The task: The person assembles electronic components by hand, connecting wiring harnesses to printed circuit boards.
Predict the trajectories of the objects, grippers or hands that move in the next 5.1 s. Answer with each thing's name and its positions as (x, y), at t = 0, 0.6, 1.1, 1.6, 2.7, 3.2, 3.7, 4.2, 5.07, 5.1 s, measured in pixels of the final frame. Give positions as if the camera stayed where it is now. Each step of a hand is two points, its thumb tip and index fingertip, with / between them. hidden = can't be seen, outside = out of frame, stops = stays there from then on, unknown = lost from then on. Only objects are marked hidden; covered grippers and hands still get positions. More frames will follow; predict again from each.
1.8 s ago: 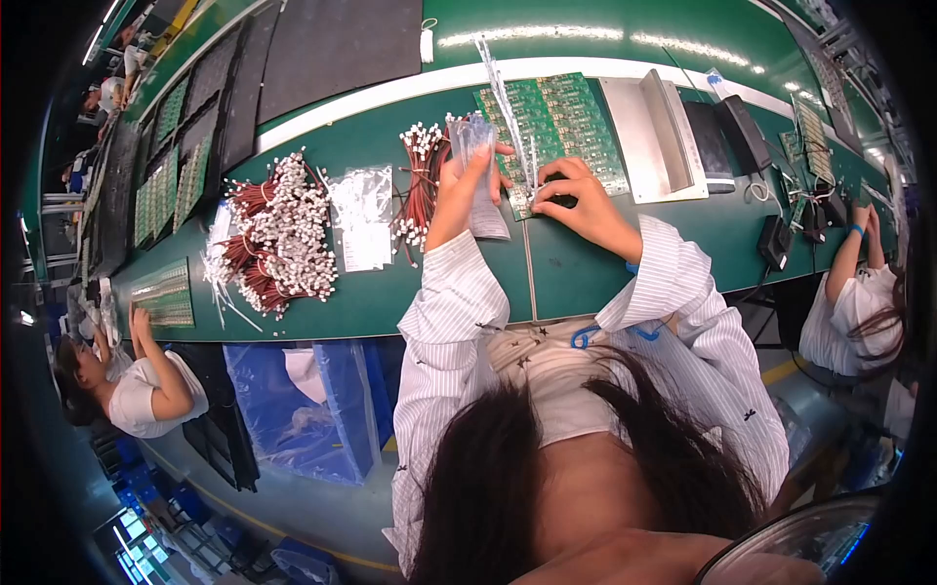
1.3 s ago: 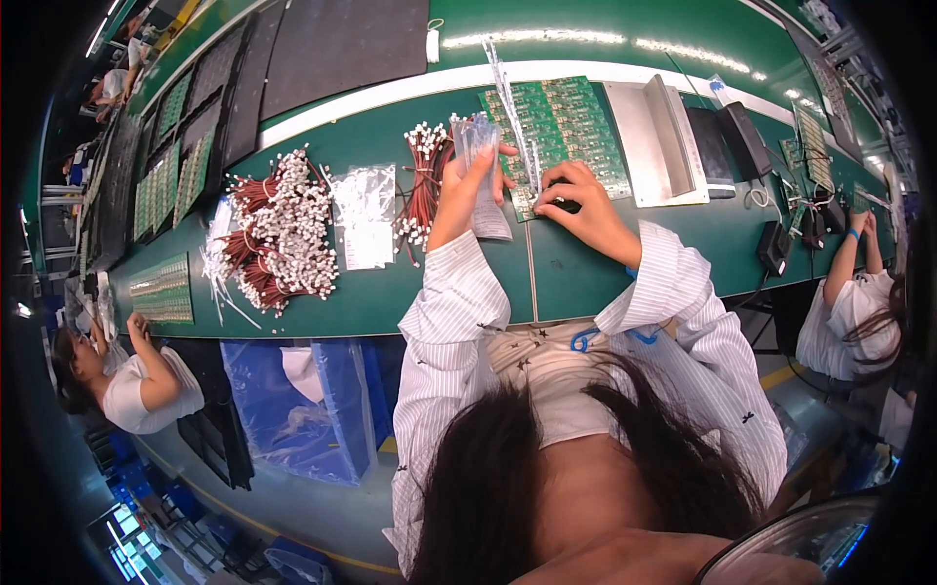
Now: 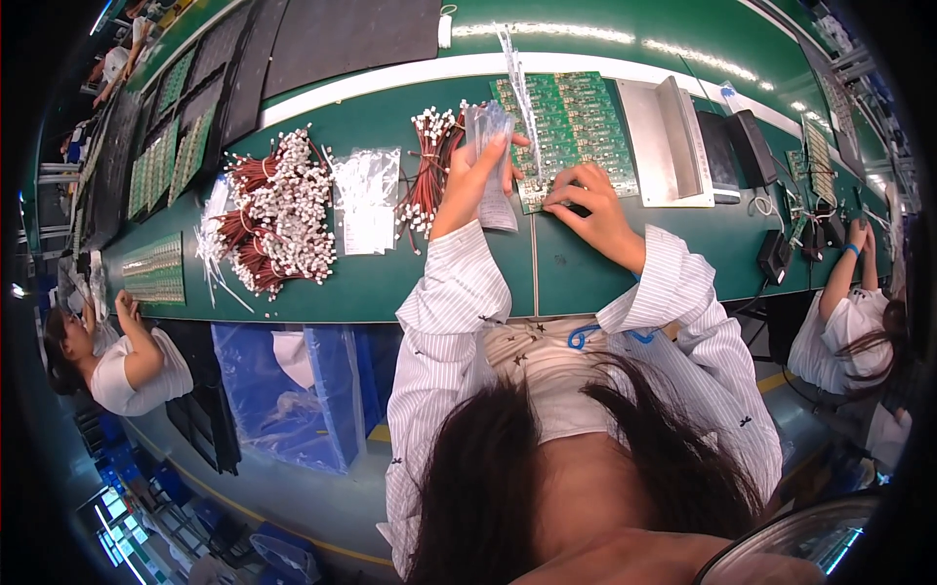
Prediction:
clear plastic bag of white strips: (492, 164) (507, 155) (517, 147) (518, 150) (515, 150) (517, 164) (496, 172) (516, 187) (524, 194) (526, 194)
green circuit board panel: (565, 137) (565, 137) (565, 137) (565, 137) (565, 137) (570, 152) (560, 178) stops
thin white strip: hidden (566, 237) (564, 221) (575, 223) hidden hidden (540, 220) stops
left hand: (499, 135)/(523, 143) (514, 134)/(534, 142) (528, 132)/(545, 133) (531, 131)/(551, 141) (526, 130)/(549, 137) (528, 136)/(551, 144) (512, 144)/(538, 157) (540, 172)/(554, 186) (549, 182)/(560, 196) (551, 183)/(561, 196)
right hand: (555, 208)/(556, 203) (555, 206)/(551, 196) (562, 202)/(559, 197) (563, 199)/(557, 194) (568, 198)/(559, 175) (562, 235)/(550, 194) (577, 243)/(556, 214) (557, 148)/(553, 136) (600, 157)/(597, 150) (601, 159)/(600, 153)

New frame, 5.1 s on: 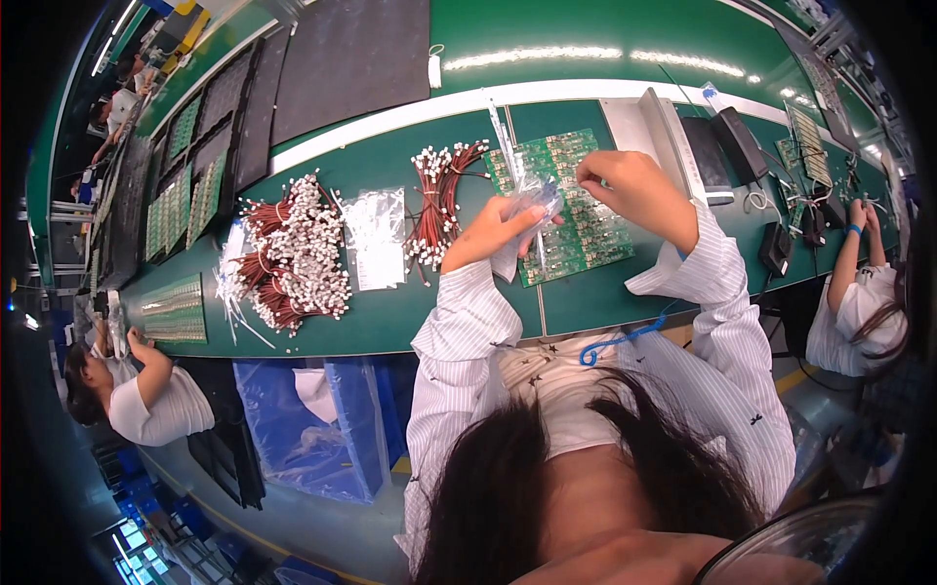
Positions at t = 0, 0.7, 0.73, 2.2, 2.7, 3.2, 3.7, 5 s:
thin white strip: (568, 184) (581, 135) (581, 135) (575, 161) (572, 156) (569, 113) (560, 113) (560, 113)
right hand: (591, 181)/(589, 175) (568, 139)/(567, 136) (569, 140)/(568, 136) (574, 155)/(566, 139) (575, 156)/(566, 138) (567, 143)/(570, 137) (547, 179)/(545, 175) (598, 178)/(596, 171)

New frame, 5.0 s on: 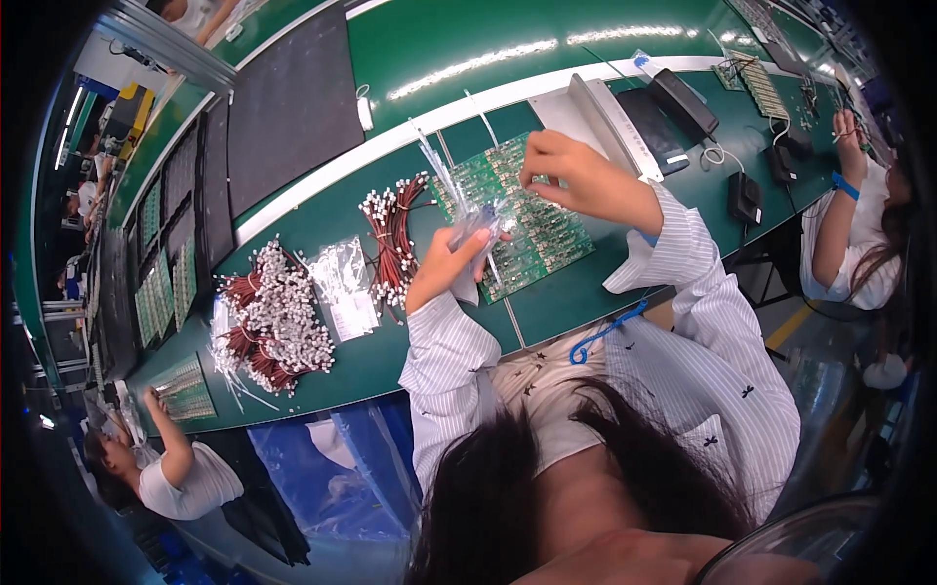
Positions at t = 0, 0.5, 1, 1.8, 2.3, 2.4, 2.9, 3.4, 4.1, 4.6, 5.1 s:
clear plastic bag of white strips: (471, 246) (464, 243) (464, 243) (463, 242) (457, 247) (458, 247) (456, 243) (454, 256) (461, 244) (470, 243) (476, 248)
thin white strip: (512, 190) (545, 148) (530, 153) (538, 167) (514, 185) (517, 172) (490, 138) (483, 136) (496, 127) (490, 135) (490, 135)
left hand: (490, 232)/(505, 238) (476, 224)/(496, 231) (478, 225)/(497, 231) (476, 226)/(496, 233) (471, 232)/(489, 241) (470, 233)/(489, 242) (472, 230)/(484, 238) (464, 236)/(481, 245) (472, 222)/(492, 229) (483, 224)/(501, 231) (492, 231)/(508, 237)
right hand: (537, 183)/(533, 177) (523, 154)/(521, 154) (516, 162)/(511, 160) (516, 168)/(514, 166) (508, 175)/(508, 174) (508, 180)/(509, 175) (504, 176)/(507, 169) (508, 180)/(508, 176) (520, 159)/(520, 153) (493, 200)/(487, 193) (497, 207)/(497, 200)

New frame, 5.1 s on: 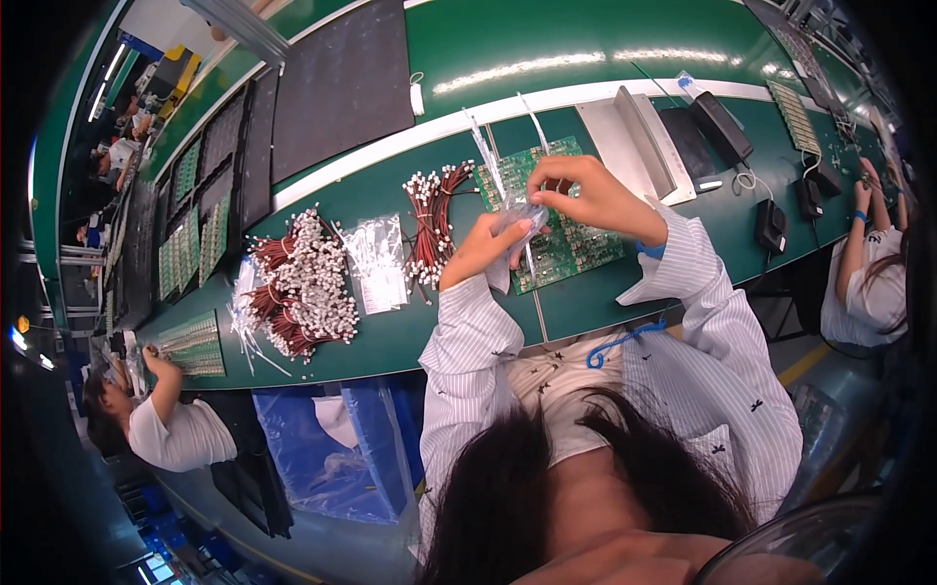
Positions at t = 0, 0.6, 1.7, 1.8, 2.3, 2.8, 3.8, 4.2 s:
thin white strip: hidden hidden (541, 202) (547, 196) (589, 164) (575, 180) (585, 199) (574, 192)
right hand: (539, 199)/(539, 193) (539, 192)/(538, 186) (568, 197)/(565, 189) (575, 189)/(573, 181) (596, 144)/(595, 136) (566, 174)/(565, 169) (565, 184)/(565, 176) (563, 184)/(560, 178)

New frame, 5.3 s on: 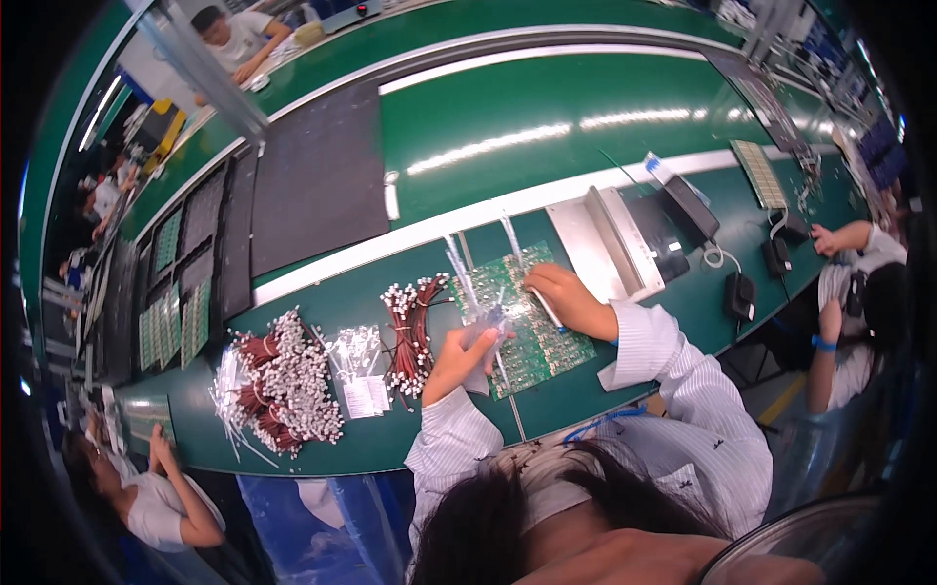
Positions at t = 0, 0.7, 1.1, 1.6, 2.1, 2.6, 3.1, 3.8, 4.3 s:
thin white strip: (546, 307) (521, 280) stops
thin white strip: hidden hidden hidden (510, 305) (580, 248) (584, 268) (566, 255) (550, 303) (551, 310)
right hand: (536, 296)/(528, 286) (519, 293)/(517, 284) (518, 302)/(518, 300) (532, 284)/(527, 279) (583, 239)/(580, 239) (568, 268)/(563, 265) (544, 292)/(541, 289) stops

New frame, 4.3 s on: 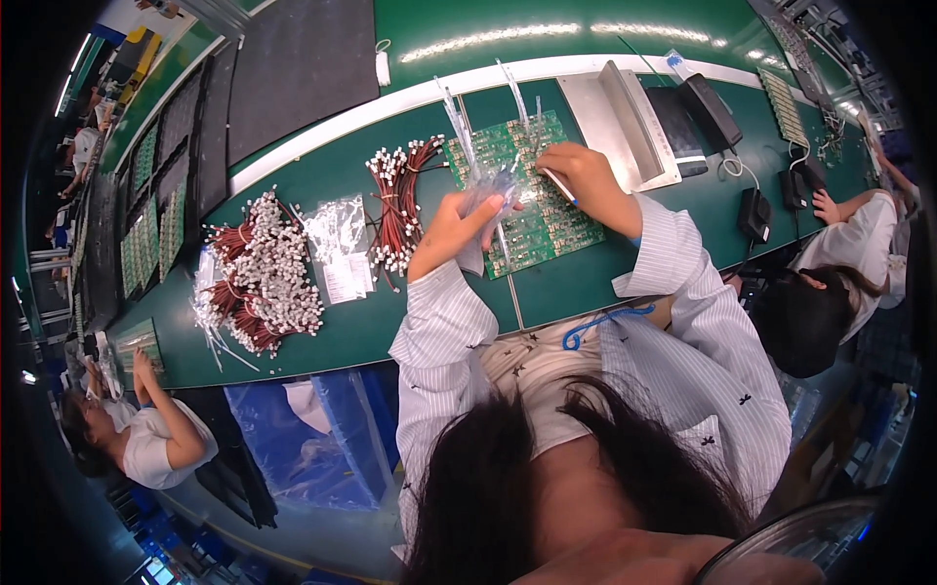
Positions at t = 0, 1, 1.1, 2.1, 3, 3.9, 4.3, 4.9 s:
thin white strip: (559, 186) hidden hidden (537, 118) stops
thin white strip: hidden (519, 165) (525, 161) (584, 187) (573, 189) (548, 187) (549, 184) (539, 148)
right hand: (546, 171)/(542, 166) (550, 155)/(545, 149) (553, 154)/(550, 147) (561, 184)/(562, 177) (558, 185)/(557, 181) (552, 188)/(552, 182) (554, 190)/(556, 182) (553, 182)/(552, 168)

